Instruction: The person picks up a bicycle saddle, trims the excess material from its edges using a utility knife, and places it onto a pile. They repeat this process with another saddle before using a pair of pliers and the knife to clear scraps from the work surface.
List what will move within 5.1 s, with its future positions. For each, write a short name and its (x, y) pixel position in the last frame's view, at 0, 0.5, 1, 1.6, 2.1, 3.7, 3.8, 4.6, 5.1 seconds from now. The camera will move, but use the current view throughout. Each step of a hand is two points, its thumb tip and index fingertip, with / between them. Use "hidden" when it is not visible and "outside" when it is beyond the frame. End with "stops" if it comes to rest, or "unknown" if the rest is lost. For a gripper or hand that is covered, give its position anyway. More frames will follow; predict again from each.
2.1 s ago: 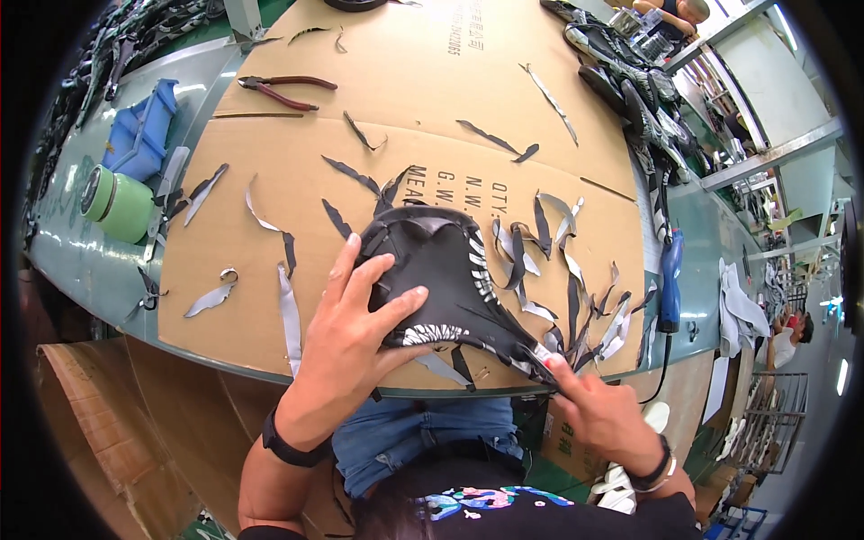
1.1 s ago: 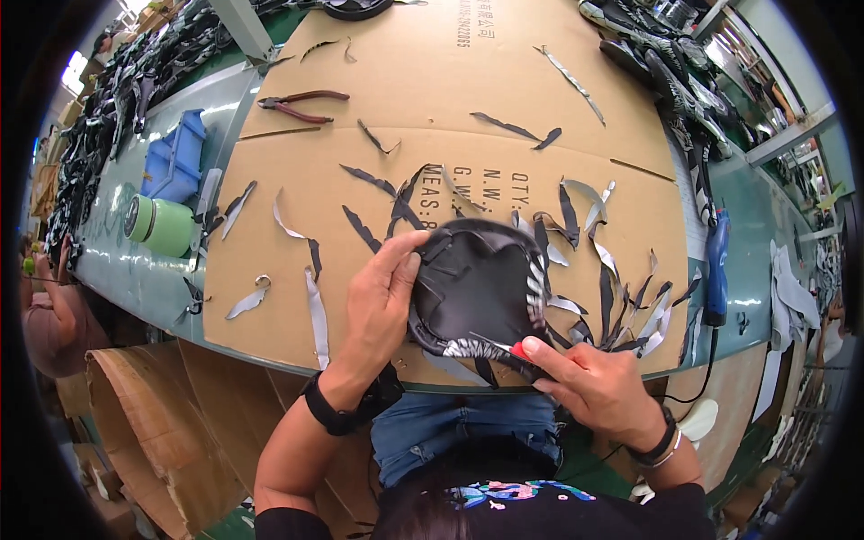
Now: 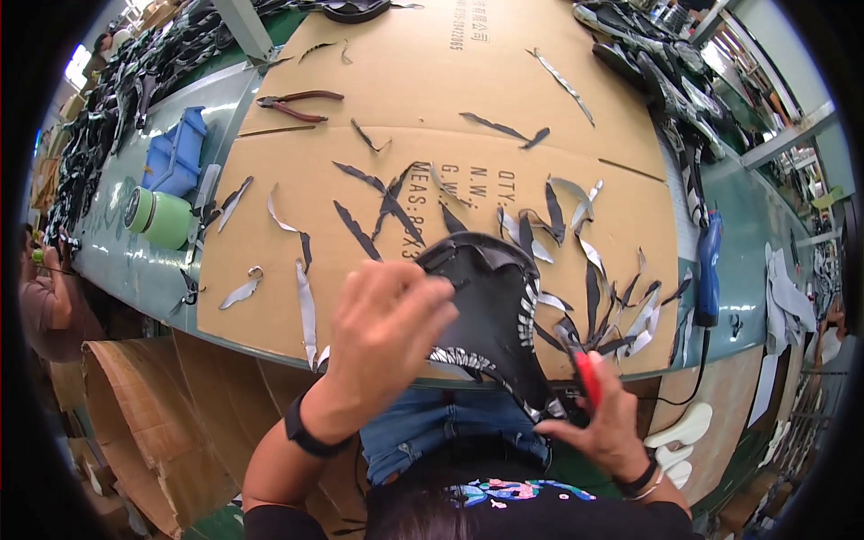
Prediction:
red utility knife: (583, 371) (535, 371) (541, 372) (528, 294) (653, 270) (617, 301) (615, 303) (552, 362) (572, 358)
black saddle with white pattern: (486, 310) (445, 330) (477, 291) (452, 283) (510, 127) hidden hidden hidden hidden
black saddle with white wing pattern: hidden (681, 101) (681, 101) (681, 101) (681, 101) (479, 277) (487, 282) (426, 331) (406, 346)
left hand: (431, 306)/(429, 284) (498, 457)/(488, 447) (489, 292)/(473, 287) (492, 378)/(486, 371) (474, 176)/(458, 188) (542, 298)/(519, 222) (551, 301)/(529, 225) (484, 372)/(478, 304) (487, 375)/(466, 324)
right hand: (543, 418)/(587, 351) (519, 409)/(559, 338) (550, 395)/(529, 362) (503, 329)/(524, 300) (612, 271)/(624, 246) (609, 323)/(624, 279) (608, 324)/(620, 278) (548, 391)/(529, 349) (541, 382)/(582, 330)

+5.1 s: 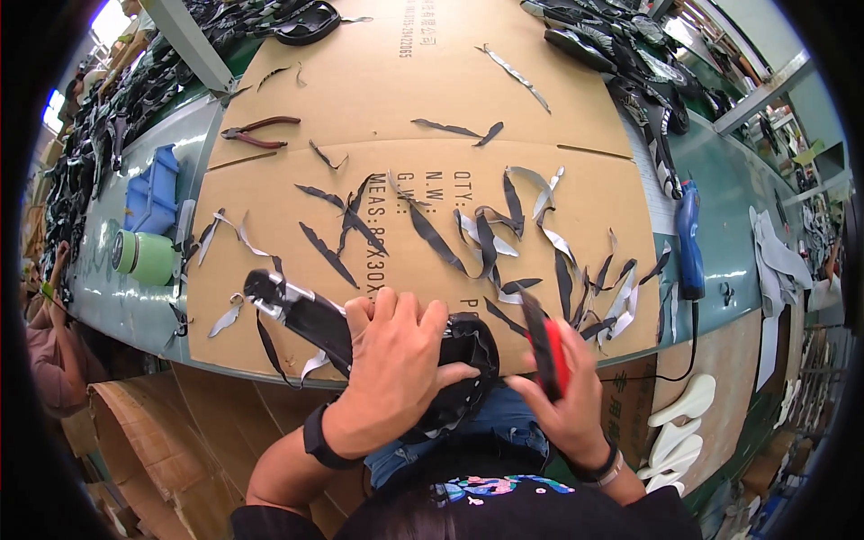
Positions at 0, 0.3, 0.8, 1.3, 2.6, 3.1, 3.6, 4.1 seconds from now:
red utility knife: (547, 351) (492, 294) (545, 304) (511, 360) (483, 426) (608, 256) (673, 226) (517, 341)
black saddle with white wing pattern: (391, 354) (409, 359) (410, 346) (416, 346) (411, 397) (338, 385) (320, 361) (397, 329)
left hand: (466, 375)/(437, 327) (450, 356)/(415, 311) (465, 315)/(461, 307) (456, 294)/(443, 289) (413, 417)/(374, 405) (333, 385)/(298, 359) (310, 366)/(293, 336) (365, 367)/(306, 311)
right hand: (519, 377)/(554, 322) (483, 338)/(476, 287) (535, 336)/(545, 273) (511, 399)/(525, 339) (475, 453)/(486, 404) (572, 269)/(591, 236) (636, 237)/(657, 209) (511, 374)/(518, 314)

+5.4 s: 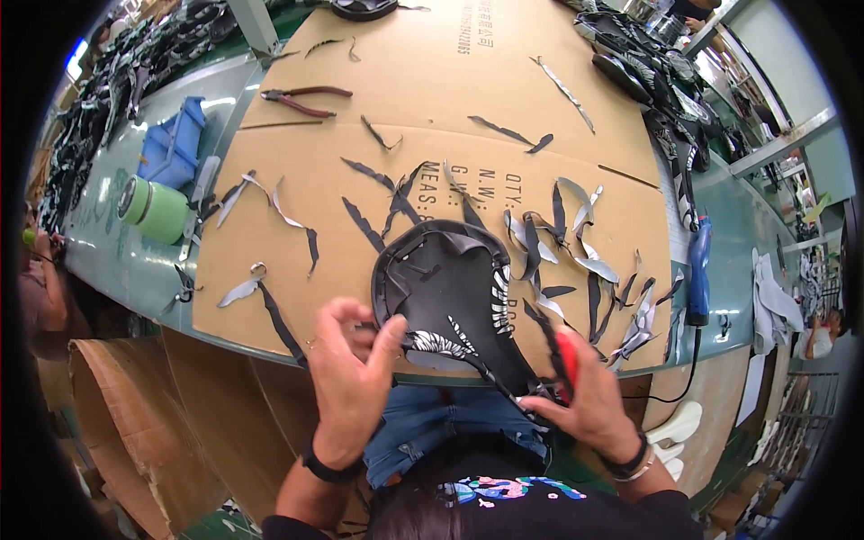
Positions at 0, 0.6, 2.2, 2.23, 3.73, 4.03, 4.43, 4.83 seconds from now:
red utility knife: (559, 356) (563, 299) (546, 296) (547, 297) (650, 111) (529, 328) (556, 347) (537, 312)
black saddle with white wing pattern: (452, 300) (486, 319) (474, 289) (477, 289) hidden hidden hidden hidden
black saddle with white edging: (622, 77) (622, 77) (622, 77) (622, 77) (652, 98) (519, 204) (434, 312) (432, 322)
left hand: (419, 337)/(371, 299) (459, 379)/(476, 327) (516, 363)/(512, 362) (522, 389)/(516, 388) (457, 72)/(460, 88) (455, 191)/(461, 212) (429, 310)/(375, 259) (482, 346)/(463, 278)
right hand: (526, 392)/(553, 328) (554, 330)/(574, 271) (529, 324)/(539, 296) (529, 322)/(541, 294) (636, 100)/(634, 102) (562, 317)/(560, 300) (540, 379)/(542, 331) (558, 336)/(518, 305)

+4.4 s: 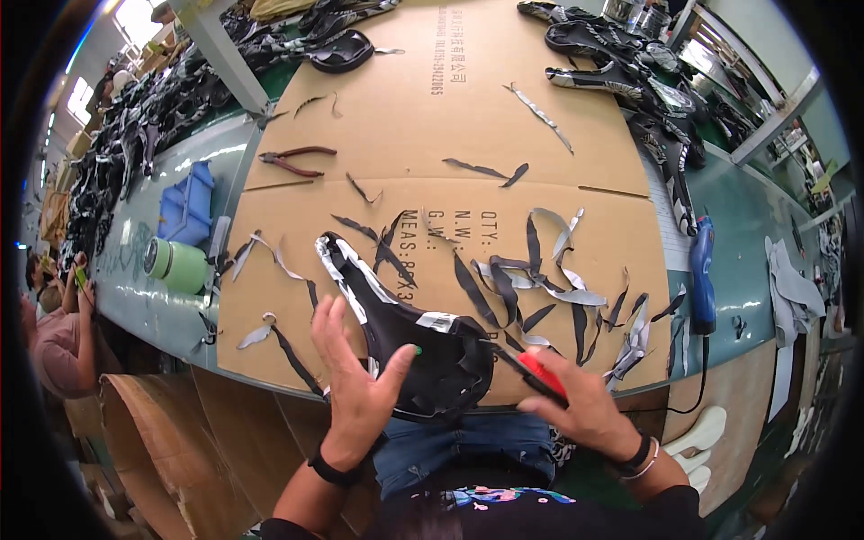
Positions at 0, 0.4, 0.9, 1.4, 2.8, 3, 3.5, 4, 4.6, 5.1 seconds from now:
red utility knife: (537, 375) (514, 344) (513, 407) (473, 328) (523, 421) (508, 370) (487, 409) (534, 390) (490, 358) (471, 292)
black saddle with white edging: (419, 348) (418, 357) (422, 358) (401, 379) (430, 370) (414, 356) (411, 385) (432, 420) (397, 354) (438, 359)
grey and white trimmed strip: hidden hidden hidden hidden (392, 256) (419, 277) stops
left hand: (412, 347)/(365, 304) (468, 377)/(446, 316) (467, 378)/(444, 318) (473, 386)/(438, 349) (405, 307)/(401, 288) (402, 345)/(389, 315) (395, 376)/(379, 364) (429, 440)/(398, 434) (361, 356)/(360, 338) (447, 309)/(439, 306)
right hand: (524, 406)/(521, 361) (541, 365)/(491, 339) (512, 432)/(518, 381) (479, 357)/(479, 307) (518, 445)/(527, 396) (516, 399)/(508, 353) (489, 441)/(497, 389) (506, 420)/(542, 365) (470, 416)/(468, 367) (466, 342)/(469, 278)

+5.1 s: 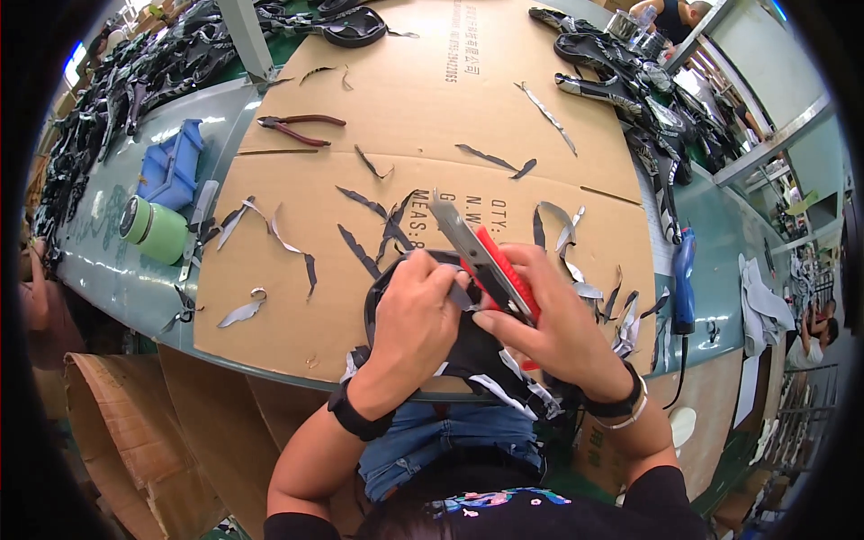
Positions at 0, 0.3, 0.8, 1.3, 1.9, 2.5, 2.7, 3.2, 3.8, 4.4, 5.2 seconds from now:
red utility knife: (493, 270) (502, 307) (502, 326) (525, 313) (657, 190) (634, 110) (610, 118) (541, 322) (532, 361) (503, 311) (533, 313)
black saddle with white edging: (459, 337) (453, 327) (450, 330) (435, 327) (421, 87) hidden hidden hidden hidden hidden hidden
black saddle with white lettering and green dot: (602, 92) (602, 92) (602, 92) (602, 92) (602, 92) (609, 97) (562, 96) (411, 339) (424, 354) (406, 361) (430, 360)
left hand: (457, 289)/(448, 286) (441, 274)/(438, 284) (406, 255)/(402, 293) (284, 265)/(304, 285) (348, 69)/(364, 83) (447, 70)/(450, 86) (499, 150)/(496, 154) (372, 288)/(359, 274) (469, 372)/(450, 312) (480, 377)/(458, 328) (494, 348)/(495, 338)
right hand: (484, 321)/(491, 255) (520, 348)/(507, 286) (514, 363)/(516, 305) (508, 344)/(525, 296) (637, 209)/(641, 187) (620, 99)/(626, 101) (593, 105)/(590, 110) (526, 365)/(536, 315) (539, 384)/(508, 352) (495, 351)/(520, 300) (528, 351)/(542, 299)

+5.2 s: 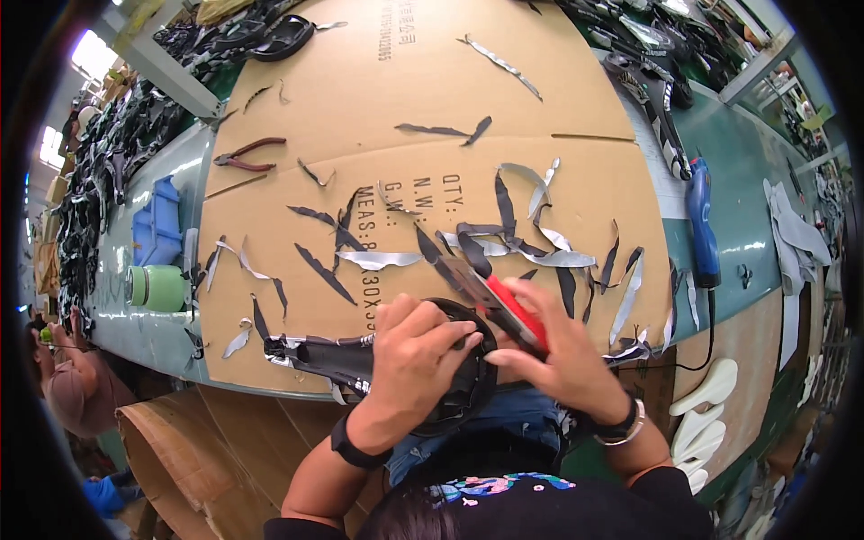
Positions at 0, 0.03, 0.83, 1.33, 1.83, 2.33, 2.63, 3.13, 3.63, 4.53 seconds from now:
red utility knife: (502, 304) (516, 312) (518, 413) (501, 326) (488, 317) (497, 402) (518, 419) (541, 192) (624, 121) (495, 12)
black saddle with white lettering and green dot: (398, 367) (400, 368) (413, 368) (413, 368) (401, 329) (414, 360) (429, 373) (436, 340) (359, 107) hidden
black saddle with white striped pattern: outside outside outside outside outside outside outside outside outside (446, 16)
left hand: (470, 344)/(468, 334) (469, 343)/(466, 337) (290, 282)/(319, 302) (507, 425)/(519, 384) (394, 333)/(393, 312) (414, 384)/(383, 366) (430, 409)/(371, 384) (416, 374)/(399, 340) (337, 69)/(349, 89) (295, 110)/(312, 120)
right hand: (502, 348)/(509, 287) (513, 345)/(522, 282) (515, 445)/(531, 388) (518, 381)/(508, 326) (514, 357)/(491, 303) (491, 430)/(508, 375) (506, 445)/(528, 394) (549, 232)/(558, 188) (617, 157)/(619, 125) (481, 41)/(486, 43)

